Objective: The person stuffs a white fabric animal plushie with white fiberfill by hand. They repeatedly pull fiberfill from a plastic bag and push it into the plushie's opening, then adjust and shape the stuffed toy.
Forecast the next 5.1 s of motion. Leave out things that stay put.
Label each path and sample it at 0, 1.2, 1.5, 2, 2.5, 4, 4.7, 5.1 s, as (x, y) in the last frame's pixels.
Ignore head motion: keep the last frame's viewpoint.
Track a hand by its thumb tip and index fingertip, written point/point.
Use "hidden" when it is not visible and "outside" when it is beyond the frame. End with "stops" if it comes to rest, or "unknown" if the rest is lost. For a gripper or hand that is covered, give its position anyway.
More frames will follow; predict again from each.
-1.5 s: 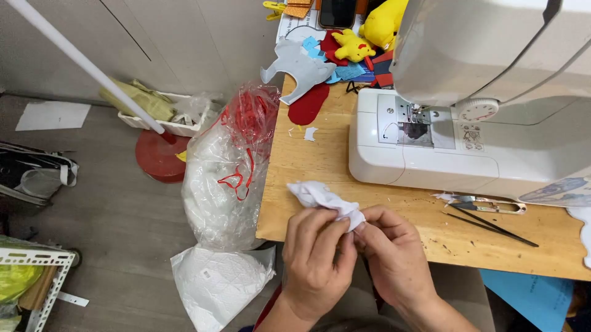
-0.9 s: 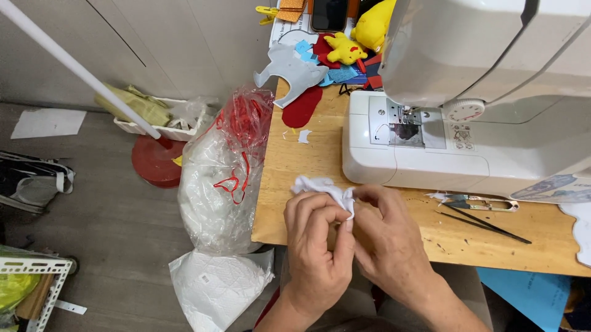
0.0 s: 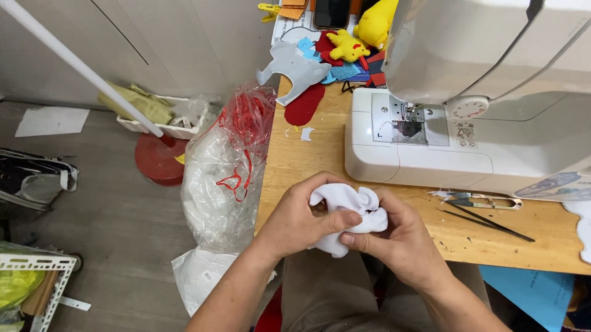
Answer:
white fabric animal plushie: (347, 212) (361, 205) (363, 200) (371, 199) (372, 205) (385, 255) (383, 233) (396, 228)
left hand: (358, 217)/(351, 197) (337, 204)/(339, 196) (349, 190)/(344, 194) (346, 184)/(346, 195) (368, 198)/(359, 206) (365, 246)/(369, 226) (400, 223)/(383, 214) (410, 219)/(397, 204)
right hand: (344, 240)/(351, 206) (368, 217)/(368, 216) (351, 247)/(357, 198) (388, 205)/(366, 193) (378, 219)/(364, 213) (399, 294)/(361, 242) (379, 250)/(385, 260) (376, 249)/(370, 242)

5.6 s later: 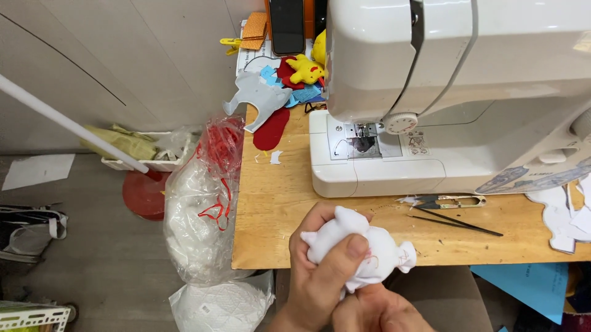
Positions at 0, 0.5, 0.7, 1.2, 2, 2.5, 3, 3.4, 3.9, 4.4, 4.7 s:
white fabric animal plushie: (358, 249) (357, 261) (361, 261) (369, 248) (374, 251) (375, 249) (380, 251) (376, 250) (353, 223) (359, 241) (350, 232)
left hand: (361, 241)/(363, 225) (323, 249)/(357, 230) (339, 252)/(339, 205) (358, 241)/(347, 246) (361, 251)/(369, 225) (365, 250)/(375, 231) (345, 244)/(370, 225) (376, 257)/(366, 251) (330, 223)/(337, 212) (359, 239)/(357, 231) (351, 234)/(343, 237)
right hand: (355, 316)/(331, 272) (331, 290)/(322, 260) (333, 279)/(333, 253) (351, 261)/(356, 251) (357, 279)/(358, 274) (350, 297)/(340, 266) (369, 296)/(370, 261) (352, 278)/(342, 256) (342, 280)/(349, 279) (336, 303)/(338, 285) (339, 294)/(325, 255)

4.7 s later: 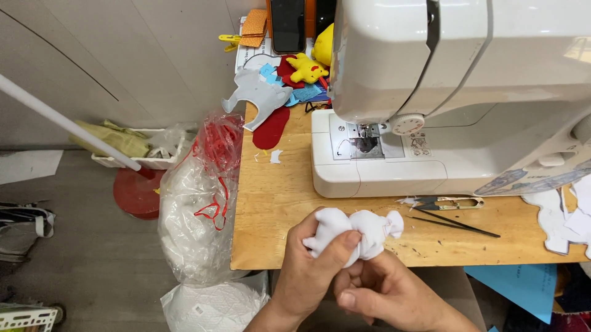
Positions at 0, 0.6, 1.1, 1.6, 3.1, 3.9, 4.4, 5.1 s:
white fabric animal plushie: (354, 233) (362, 245) (345, 228) (340, 230) (306, 225) (319, 209) (321, 226) (325, 242)
left hand: (355, 235)/(346, 238) (362, 247)/(346, 248) (316, 222)/(322, 228) (336, 250)/(308, 199) (282, 208)/(277, 214) (300, 212)/(288, 195) (304, 225)/(295, 201) (322, 247)/(305, 232)
right hand: (343, 296)/(327, 256) (338, 300)/(332, 265) (363, 254)/(350, 257) (364, 253)/(357, 241) (372, 255)/(344, 239) (375, 225)/(355, 223) (358, 248)/(360, 202) (330, 240)/(326, 208)

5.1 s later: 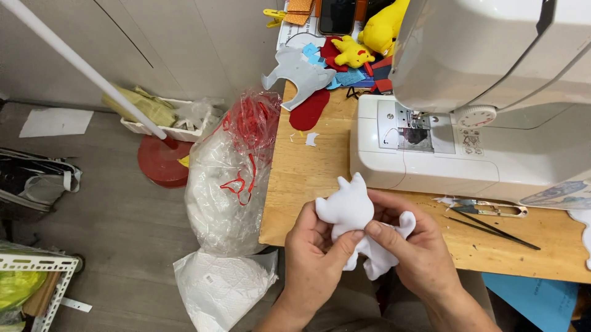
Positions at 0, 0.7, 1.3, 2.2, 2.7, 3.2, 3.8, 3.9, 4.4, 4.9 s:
white fabric animal plushie: (364, 229) (372, 230) (370, 238) (362, 226) (332, 214) (328, 210) (329, 214) (329, 213) (332, 201) (338, 198)
left hand: (362, 233)/(344, 216) (334, 224)/(334, 209) (350, 234)/(343, 210) (345, 221)/(331, 198) (316, 208)/(289, 177) (306, 203)/(276, 174) (340, 244)/(345, 241) (340, 242)/(342, 238) (340, 247)/(348, 240) (235, 205)/(240, 201)
right hand: (369, 227)/(367, 195) (380, 228)/(370, 198) (376, 232)/(363, 209) (365, 231)/(362, 200) (366, 244)/(361, 197) (363, 226)/(365, 224) (358, 251)/(368, 235) (358, 245)/(357, 239) (355, 237)/(355, 232) (361, 229)/(355, 220)

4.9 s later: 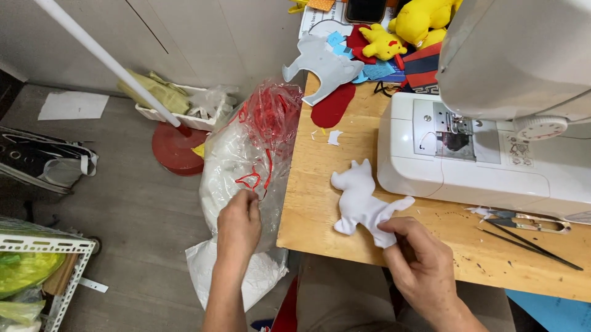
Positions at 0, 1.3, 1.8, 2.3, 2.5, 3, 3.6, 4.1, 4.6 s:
clump of white fiberfill: hidden hidden hidden (233, 205) (219, 204) (288, 271) (397, 289) (375, 284) (372, 278)
left hand: (252, 204)/(257, 200) (275, 192)/(280, 202) (293, 191)/(302, 198) (226, 217)/(213, 204) (212, 217)/(193, 199) (267, 256)/(276, 218) (396, 271)/(369, 228) (373, 254)/(358, 243) (365, 252)/(364, 245)
right hand: (388, 240)/(382, 231) (382, 242)/(381, 240) (377, 243)/(383, 238) (377, 243)/(385, 232) (378, 243)/(387, 233) (377, 240)/(384, 231) (391, 249)/(393, 243) (381, 279)/(378, 259) (380, 260)/(377, 247)

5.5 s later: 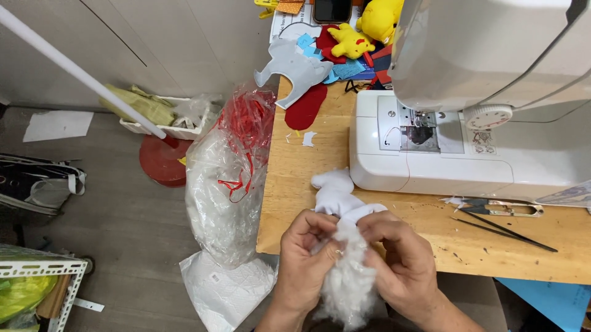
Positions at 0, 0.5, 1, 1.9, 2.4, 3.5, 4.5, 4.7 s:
white fabric animal plushie: (342, 203) (341, 201) (341, 202) (338, 198) (334, 204) (330, 202) (329, 201) (326, 195)
clump of white fiberfill: (348, 277) (344, 277) (344, 277) (336, 276) (335, 285) (337, 278) (336, 286) (333, 283)
left hand: (348, 242)/(333, 231) (330, 232)/(329, 221) (349, 239)/(341, 222) (334, 265)/(326, 214) (324, 239)/(322, 233) (328, 243)/(322, 238) (322, 243)/(318, 242) (324, 233)/(321, 235)
right hand: (363, 248)/(367, 241) (356, 249)/(349, 253) (362, 249)/(363, 251) (355, 245)/(357, 246) (346, 260)/(340, 260) (343, 253)/(344, 257) (340, 255)/(345, 256) (343, 242)/(345, 248)

